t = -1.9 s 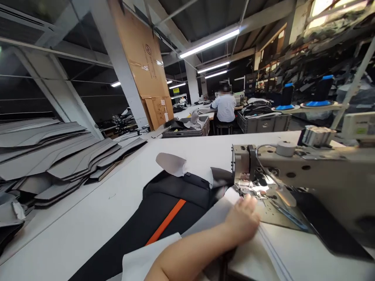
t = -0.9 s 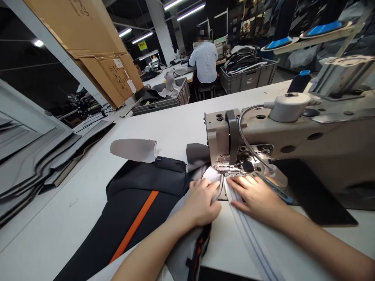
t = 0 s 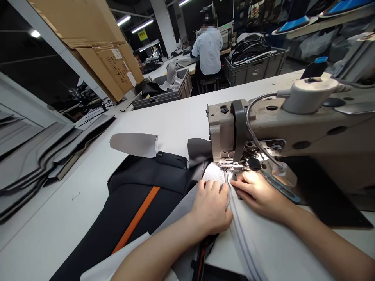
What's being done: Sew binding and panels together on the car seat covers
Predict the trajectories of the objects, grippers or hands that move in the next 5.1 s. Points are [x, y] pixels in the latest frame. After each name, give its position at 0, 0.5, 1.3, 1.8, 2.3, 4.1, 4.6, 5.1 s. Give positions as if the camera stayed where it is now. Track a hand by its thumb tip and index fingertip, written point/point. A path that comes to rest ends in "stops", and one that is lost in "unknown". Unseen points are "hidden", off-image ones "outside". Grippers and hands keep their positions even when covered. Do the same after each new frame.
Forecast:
black and gray car seat cover with orange stripe: [151, 212] [153, 212] [158, 209] [159, 213] [166, 218] [168, 209] [161, 194] [153, 179]
white binding strip with blue lines: [246, 238] [246, 236] [248, 234] [251, 239] [252, 242] hidden hidden [264, 260]
left hand: [228, 208]/[226, 191] [228, 207]/[225, 192] [235, 224]/[226, 195] [204, 241]/[215, 200] [236, 255]/[234, 210] [198, 227]/[193, 199] unknown
right hand: [238, 189]/[229, 183] [231, 183]/[225, 175] [236, 190]/[224, 182] [239, 189]/[227, 177] [243, 190]/[227, 181] unknown

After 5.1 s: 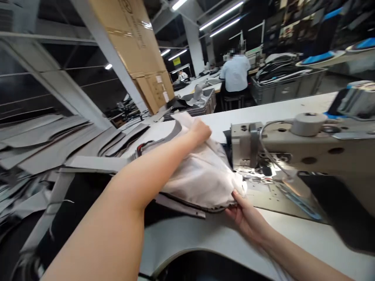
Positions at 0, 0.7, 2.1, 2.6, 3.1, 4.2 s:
black and gray car seat cover with orange stripe: [185, 172] [194, 187] [191, 188] [192, 188] [194, 189] [197, 186]
white binding strip with blue lines: [275, 265] [275, 265] [270, 238] [266, 238] [269, 246] [262, 231]
left hand: [204, 137]/[204, 140] [234, 214]/[242, 198] [241, 210]/[245, 186] [243, 221]/[241, 191] [236, 217]/[238, 191] [244, 201]/[243, 181]
right hand: [228, 190]/[226, 189] [232, 190]/[229, 199] [253, 190]/[246, 184] [253, 188]/[252, 190] [251, 203]/[264, 214] [251, 189]/[250, 191]

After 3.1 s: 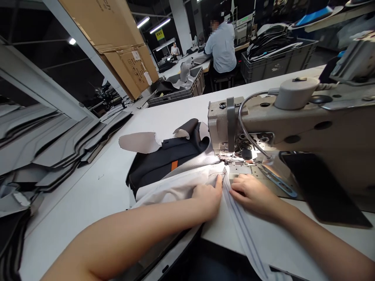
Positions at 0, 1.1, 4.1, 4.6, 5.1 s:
white binding strip with blue lines: [245, 228] [239, 215] [218, 233] [232, 225] [235, 215]
left hand: [215, 204]/[219, 177] [223, 188]/[224, 167] [215, 188]/[220, 191] [221, 188]/[231, 188] unknown
right hand: [230, 189]/[242, 199] [231, 174]/[230, 176] unknown

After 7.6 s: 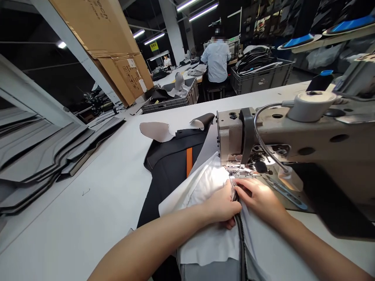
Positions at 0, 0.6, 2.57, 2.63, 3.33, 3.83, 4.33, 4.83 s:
black and gray car seat cover with orange stripe: [190, 187] [188, 186] [180, 153] [180, 154] [166, 184] [170, 168] [160, 183] [156, 176]
white binding strip with blue lines: [253, 242] [251, 239] [225, 180] [224, 182] [227, 228] [220, 204] [244, 255] [244, 255]
left hand: [238, 211]/[228, 184] [225, 189]/[229, 184] [217, 177]/[224, 179] [215, 176]/[223, 179] [189, 216]/[193, 223] [218, 189]/[217, 190] [204, 217]/[207, 215] [203, 215]/[208, 208]
right hand: [238, 188]/[233, 183] [236, 182]/[236, 185] [230, 181]/[222, 176] [230, 181]/[222, 176] [234, 219]/[220, 212] [233, 208]/[222, 200] [359, 235]/[330, 227] [281, 204]/[262, 183]

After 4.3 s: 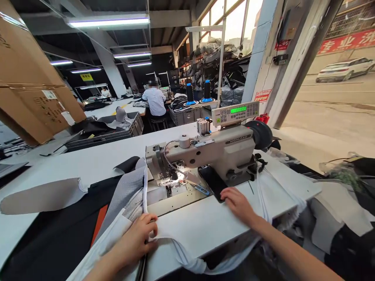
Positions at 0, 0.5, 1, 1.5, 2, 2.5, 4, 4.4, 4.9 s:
black and gray car seat cover with orange stripe: [100, 230] [93, 226] [87, 232] [83, 267] [85, 266] [85, 260] [81, 259] [88, 244] [55, 239]
white binding strip with blue lines: [185, 256] [185, 256] [154, 236] [160, 253] [163, 248] [163, 245] [156, 255] [178, 259] hidden
small dark thread snips: hidden hidden [183, 213] [156, 240] hidden hidden hidden [213, 205] hidden
left hand: [152, 243]/[155, 239] [151, 242]/[156, 233] [142, 232]/[142, 233] [141, 234]/[140, 236] [141, 235]/[141, 237] [141, 236]/[140, 238] [141, 235]/[146, 236] [146, 226]/[151, 209] unknown
right hand: [226, 200]/[218, 203] [202, 202]/[192, 192] [193, 214]/[187, 216] [153, 248]/[155, 245] unknown

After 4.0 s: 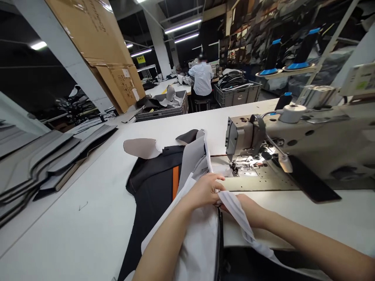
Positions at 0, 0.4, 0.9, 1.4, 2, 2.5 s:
black and gray car seat cover with orange stripe: [175, 195] [182, 186] [157, 174] [137, 164] [178, 159] [180, 170]
white binding strip with blue lines: [239, 217] [274, 231] hidden hidden hidden hidden
left hand: [222, 195]/[228, 197] [229, 188]/[229, 176] unknown
right hand: [225, 208]/[227, 215] [305, 194]/[299, 190] [302, 197]/[295, 195] [238, 182]/[232, 183] [243, 187]/[236, 189] [241, 192]/[235, 191]

